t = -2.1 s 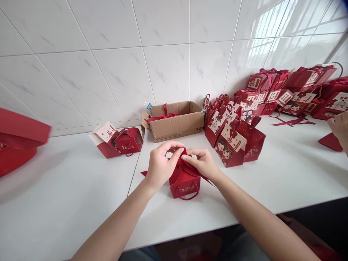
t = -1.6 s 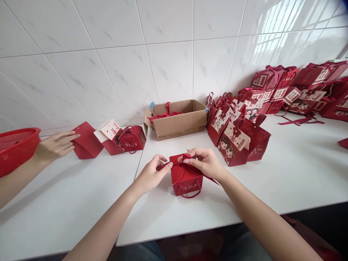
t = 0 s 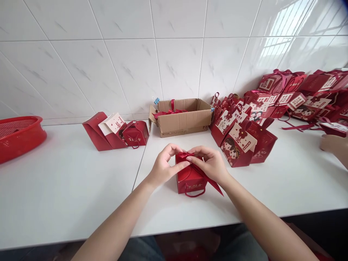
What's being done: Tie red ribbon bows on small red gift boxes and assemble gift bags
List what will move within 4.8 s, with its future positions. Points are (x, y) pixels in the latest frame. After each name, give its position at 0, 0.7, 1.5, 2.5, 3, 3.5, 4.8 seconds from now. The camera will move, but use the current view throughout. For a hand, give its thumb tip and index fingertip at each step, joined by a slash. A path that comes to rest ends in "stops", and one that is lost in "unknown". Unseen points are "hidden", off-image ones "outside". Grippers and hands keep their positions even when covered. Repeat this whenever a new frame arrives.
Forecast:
small red hexagonal gift box with ribbon bow: (191, 175) (188, 174) (185, 177) (187, 175) (181, 176) (186, 180) (185, 181)
left hand: (188, 160)/(181, 155) (186, 158)/(182, 152) (185, 159)/(183, 150) (183, 162)/(188, 161) (180, 159)/(183, 159) (182, 163)/(187, 164) (174, 155)/(176, 164)
right hand: (188, 157)/(188, 155) (189, 161)/(185, 159) (189, 160)/(186, 157) (196, 158)/(191, 144) (192, 159)/(190, 153) (199, 158)/(192, 150) (198, 164)/(185, 169)

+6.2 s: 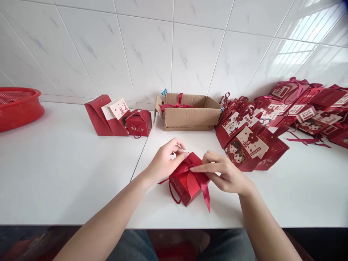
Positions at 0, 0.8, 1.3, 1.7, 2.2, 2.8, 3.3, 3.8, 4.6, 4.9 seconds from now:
small red hexagonal gift box with ribbon bow: (189, 180) (188, 179) (188, 177) (188, 175) (188, 176) (190, 175) stops
left hand: (189, 153)/(184, 152) (187, 152)/(185, 150) (184, 150)/(183, 150) (184, 151)/(183, 148) (185, 152)/(185, 142) (183, 153)/(187, 146) (184, 149)/(185, 145) (193, 162)/(195, 166) (190, 157)/(185, 151) (186, 154)/(173, 161)
right hand: (207, 169)/(190, 170) (209, 170)/(194, 164) (210, 173)/(193, 164) (210, 172)/(195, 163) (211, 173)/(196, 171) (212, 175)/(191, 168) (214, 162)/(203, 157) (211, 157)/(204, 153) (215, 166)/(202, 158) (212, 167)/(191, 160)

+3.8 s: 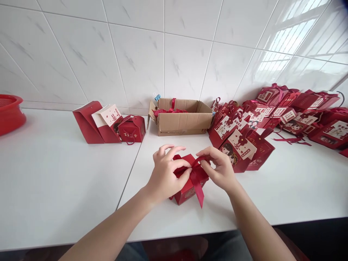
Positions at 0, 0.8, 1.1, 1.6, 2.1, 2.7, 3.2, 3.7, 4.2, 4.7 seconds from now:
left hand: (188, 167)/(190, 171) (185, 162)/(179, 157) (180, 160)/(168, 167) (179, 174)/(186, 180) (170, 172)/(176, 179) (160, 183)/(161, 188) (159, 189)/(165, 196) (171, 194)/(169, 187) (183, 155)/(181, 161) (180, 156)/(178, 163)
right hand: (205, 161)/(198, 158) (209, 170)/(196, 163) (206, 171)/(186, 165) (196, 171)/(181, 165) (198, 170)/(182, 162) (200, 169)/(184, 162) (198, 169)/(183, 168) (197, 169)/(185, 174) (196, 170)/(184, 174) (198, 172)/(183, 175)

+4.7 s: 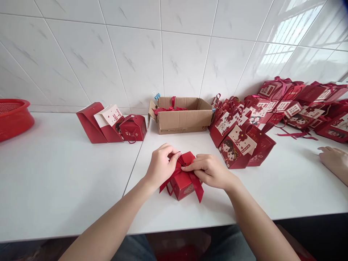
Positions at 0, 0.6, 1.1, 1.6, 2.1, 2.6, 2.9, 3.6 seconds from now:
small red hexagonal gift box with ribbon bow: (184, 177) (184, 177) (184, 178) (185, 179) (187, 179) (190, 181) stops
left hand: (178, 153)/(177, 160) (179, 154)/(178, 161) (179, 154)/(178, 161) (179, 154)/(178, 161) (174, 145)/(173, 159) (178, 164)/(186, 160) (182, 164)/(187, 161) (182, 162)/(189, 156)
right hand: (197, 168)/(182, 172) (198, 171)/(186, 169) (197, 169)/(185, 173) (199, 169)/(186, 171) (209, 165)/(197, 153) (206, 160)/(196, 150) (203, 159)/(193, 150) (206, 166)/(196, 152)

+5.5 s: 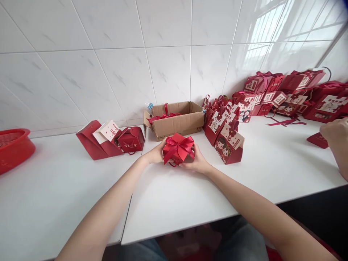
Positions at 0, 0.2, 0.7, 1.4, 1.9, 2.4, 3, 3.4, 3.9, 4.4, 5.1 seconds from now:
small red hexagonal gift box with ribbon bow: (178, 150) (181, 148) (178, 151) (177, 153) (176, 154) (176, 154) (180, 147) (180, 148) (180, 149) (182, 149) (183, 156)
left hand: (172, 162)/(174, 138) (165, 143)/(169, 128) (171, 139)/(173, 137) (167, 137)/(169, 135) (166, 142)/(168, 142) (174, 141)/(166, 148) (167, 137)/(167, 134) (166, 140)/(174, 139) (169, 141)/(173, 143) (170, 141)/(175, 144) (178, 144)/(179, 141)
right hand: (181, 165)/(187, 143) (182, 159)/(189, 142) (180, 163)/(187, 145) (179, 166)/(185, 146) (179, 167)/(185, 147) (179, 166)/(185, 146) (183, 159)/(191, 140) (183, 156)/(190, 138) (193, 145)/(193, 152) (198, 144)/(197, 146) (195, 147)/(197, 145)

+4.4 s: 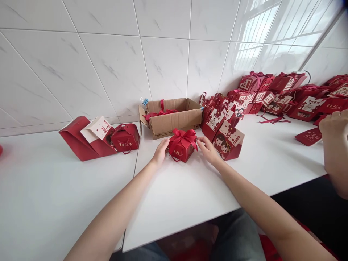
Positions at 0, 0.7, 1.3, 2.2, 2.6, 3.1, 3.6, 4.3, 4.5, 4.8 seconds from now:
small red hexagonal gift box with ribbon bow: (182, 146) (184, 153) (189, 157) (190, 159) (191, 161) (191, 162) (190, 161) (179, 158) (180, 159) (184, 161)
left hand: (169, 139)/(173, 142) (178, 141)/(179, 139) (183, 143)/(182, 143) (182, 143)/(183, 141) (186, 142)/(185, 146) (186, 141)/(184, 147) (181, 142)/(180, 144) (169, 142)/(169, 140) (170, 144)/(169, 141) (176, 146)/(176, 144)
right hand: (198, 141)/(196, 143) (196, 144)/(197, 142) (199, 141)/(203, 145) (200, 146)/(198, 136) (191, 152)/(192, 149) (192, 153)/(194, 156) (193, 152)/(193, 149) (195, 145)/(194, 144) stops

